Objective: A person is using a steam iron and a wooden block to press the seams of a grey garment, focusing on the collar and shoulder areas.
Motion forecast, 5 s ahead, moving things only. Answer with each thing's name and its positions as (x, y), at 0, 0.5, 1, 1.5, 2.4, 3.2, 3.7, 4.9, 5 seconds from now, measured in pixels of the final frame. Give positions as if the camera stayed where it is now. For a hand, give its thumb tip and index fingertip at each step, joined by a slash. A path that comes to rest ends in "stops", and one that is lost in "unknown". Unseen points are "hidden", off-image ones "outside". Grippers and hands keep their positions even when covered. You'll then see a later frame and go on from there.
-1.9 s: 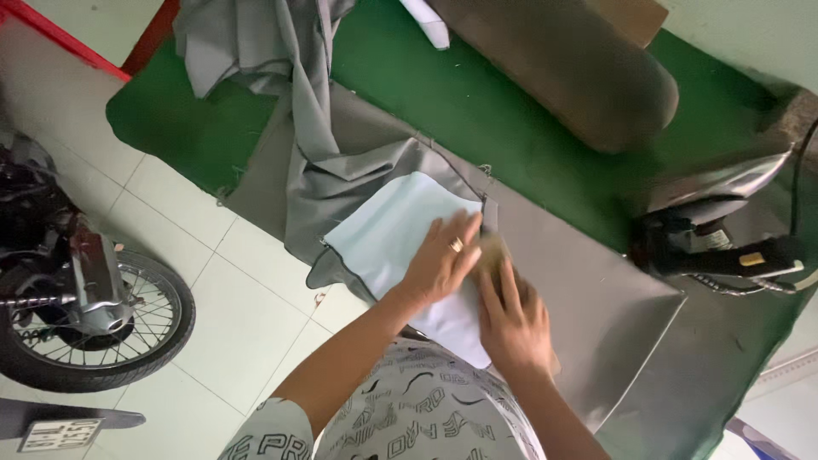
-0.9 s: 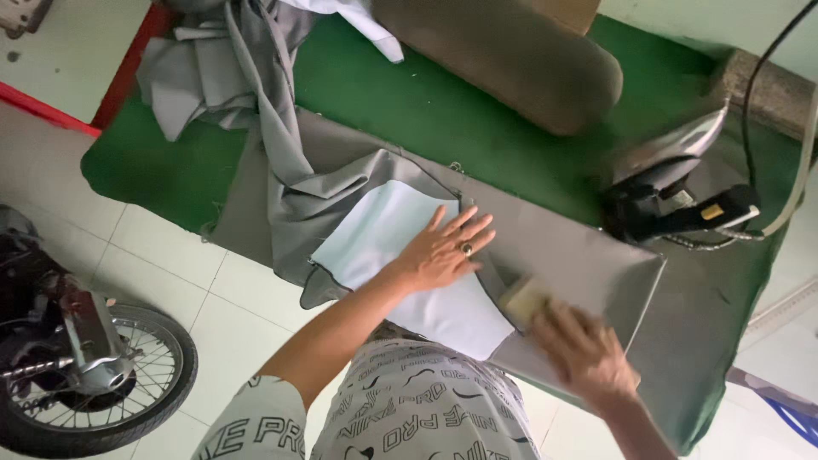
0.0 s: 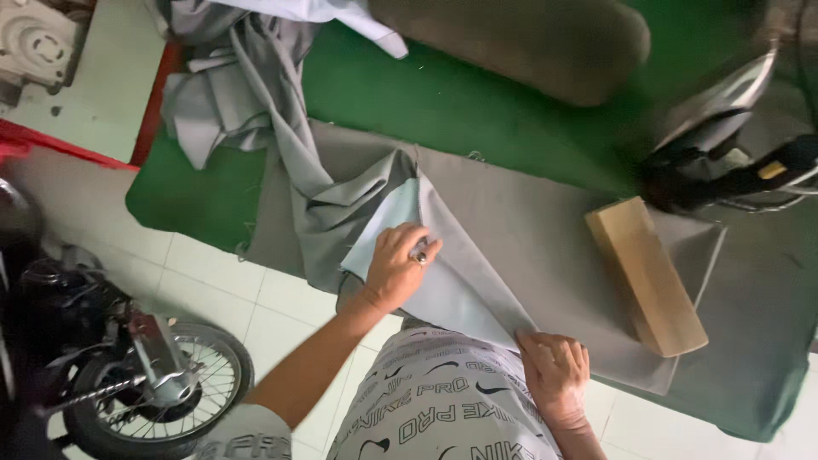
grey garment with white pocket lining: (396, 230) (392, 239) (448, 172) (489, 134) (432, 240) (437, 247) stops
left hand: (438, 252)/(435, 247) (457, 268)/(456, 271) (465, 122)/(418, 158) (399, 171)/(379, 213) (475, 318)/(479, 294) (479, 308)/(472, 292) (468, 313)/(457, 303) (472, 307)/(470, 296) (468, 314)/(467, 300)
right hand: (524, 346)/(522, 340) (522, 351)/(520, 349) (588, 309)/(553, 312) (532, 245)/(528, 244) (545, 295)/(550, 296) (494, 296)/(489, 299) (560, 296)/(535, 292) (506, 298)/(492, 296) (541, 287)/(526, 288)

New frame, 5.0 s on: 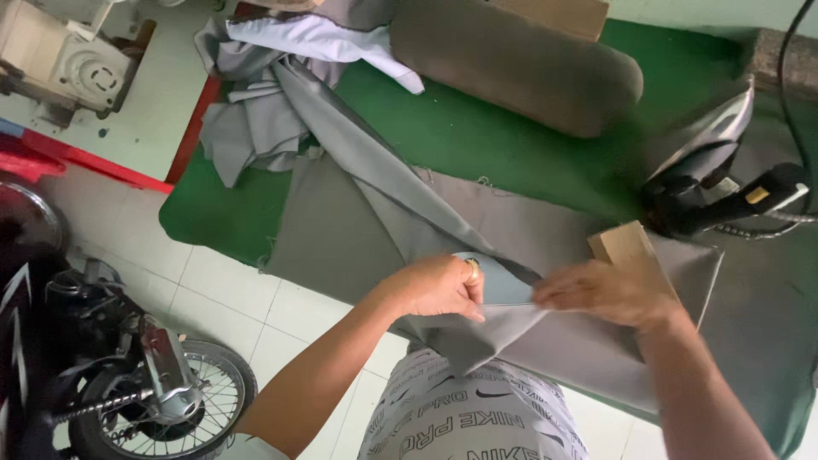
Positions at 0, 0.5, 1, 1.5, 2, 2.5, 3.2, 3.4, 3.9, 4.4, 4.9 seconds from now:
left hand: (477, 324)/(476, 312) (474, 295)/(477, 293) (464, 296)/(465, 287) (468, 293)/(470, 289) (467, 294)/(467, 290) (488, 294)/(483, 282) (460, 281)/(454, 291) (437, 283)/(426, 294) (424, 300)/(420, 293) (371, 281)/(364, 280) (384, 262)/(389, 271)
right hand: (547, 303)/(532, 305) (501, 308)/(493, 302) (496, 302)/(488, 308) (501, 302)/(495, 305) (503, 302)/(487, 298) (507, 301)/(492, 296) (465, 343)/(470, 284) (539, 313)/(551, 283) (496, 307)/(495, 294) (519, 295)/(518, 300) (549, 273)/(543, 284)

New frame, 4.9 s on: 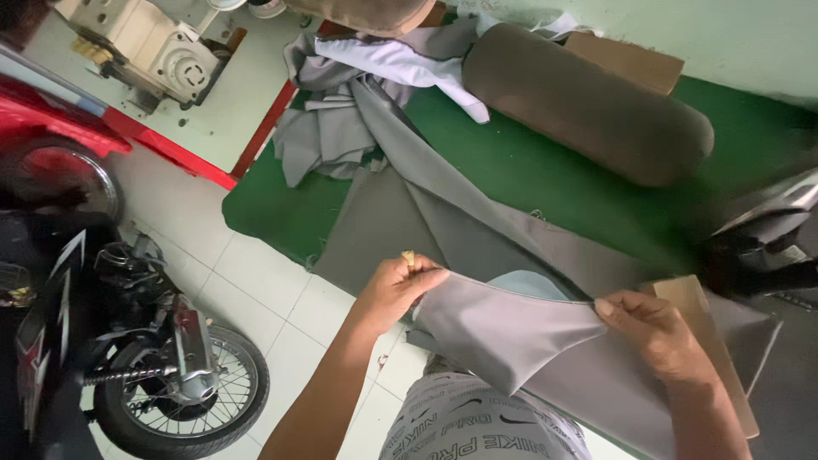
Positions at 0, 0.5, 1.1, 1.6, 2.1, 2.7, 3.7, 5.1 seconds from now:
grey garment with white pocket lining: (492, 281) (506, 266) (510, 235) (512, 225) (505, 230) (460, 240) (520, 259) (487, 253)
left hand: (443, 278)/(444, 287) (461, 257)/(455, 270) (419, 235)/(422, 239) (430, 220)/(434, 236) (417, 236)/(422, 244) (341, 242)/(348, 268) (440, 239)/(430, 246) (351, 267)/(344, 255)
right hand: (601, 314)/(593, 325) (595, 297)/(604, 295) (667, 246)/(671, 236) (529, 291)/(540, 274) (453, 321)/(486, 296) (428, 313)/(443, 313) (574, 381)/(571, 390) (563, 370)/(562, 396)

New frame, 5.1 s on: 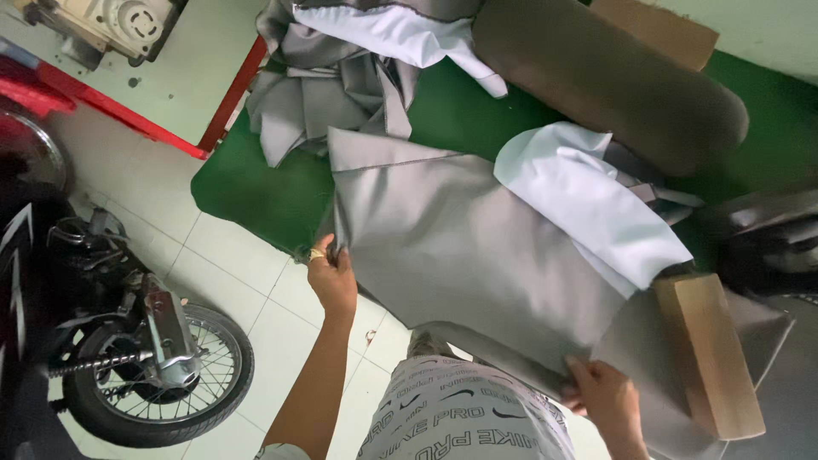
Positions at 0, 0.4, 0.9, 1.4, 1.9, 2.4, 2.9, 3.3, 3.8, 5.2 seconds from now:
wooden block: (709, 358) (712, 349) (804, 399) stops
grey garment with white pocket lining: (492, 243) (499, 255) (502, 258) (513, 244) (504, 240) (504, 240) (504, 240) (504, 240) (504, 222) (507, 235)
steam iron with black handle: (773, 243) (773, 243) (773, 243) (773, 243) (773, 243) (752, 260) (602, 292) (486, 245) (420, 286) (536, 316)
left hand: (342, 257)/(334, 243) (467, 287)/(459, 248) (477, 250)/(468, 210) (480, 205)/(469, 164) (451, 256)/(443, 214) (474, 291)/(458, 248) (453, 262)/(438, 223) (401, 241)/(390, 213) (365, 227)/(359, 229) (408, 320)/(398, 308)
right hand: (570, 366)/(568, 391) (667, 366)/(750, 335) (711, 350)/(758, 333) (666, 265)/(705, 266) (620, 335)/(667, 314) (734, 256)/(759, 273) (594, 246)/(627, 282) (456, 225)/(502, 231) (370, 299)/(409, 283) (506, 350)/(534, 322)

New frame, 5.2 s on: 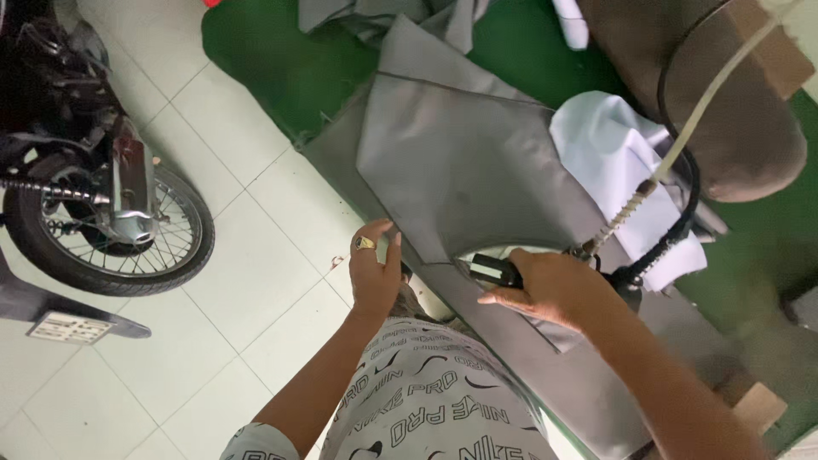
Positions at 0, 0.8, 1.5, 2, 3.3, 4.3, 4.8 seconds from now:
grey garment with white pocket lining: (505, 185) (505, 185) (505, 185) (505, 185) (505, 185) (533, 190) (531, 180)
steam iron with black handle: (530, 279) (562, 332) (601, 320) (520, 269) (537, 162) (438, 207) (445, 214)
left hand: (397, 243)/(392, 227) (448, 220)/(439, 177) (449, 230)/(443, 183) (425, 195)/(412, 155) (442, 165)/(445, 141) (374, 114)/(379, 124) (383, 108)/(391, 112)
right hand: (487, 301)/(521, 285) (525, 329)/(560, 339) (553, 312)/(594, 326) (459, 258)/(493, 267) (511, 111)/(544, 154) (379, 208)/(416, 208) (386, 217)/(423, 216)

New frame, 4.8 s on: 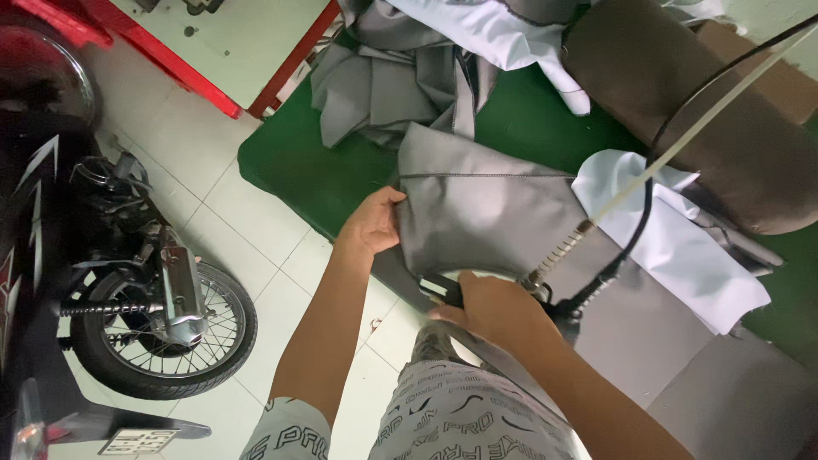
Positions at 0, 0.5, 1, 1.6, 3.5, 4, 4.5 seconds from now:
grey garment with white pocket lining: (569, 249) (553, 245) (568, 267) stops
steam iron with black handle: (492, 300) (513, 301) (450, 260) (473, 276) (642, 362) (698, 349) (608, 259)
left hand: (409, 198)/(416, 199) (394, 226)/(404, 207) (374, 244)/(372, 224) (399, 280)/(387, 254) outside unknown
right hand: (437, 313)/(469, 301) (460, 298)/(506, 298) (394, 266)/(430, 259) (421, 290)/(449, 273) (586, 362)/(618, 354) (660, 319)/(700, 333) (565, 244)/(607, 251)

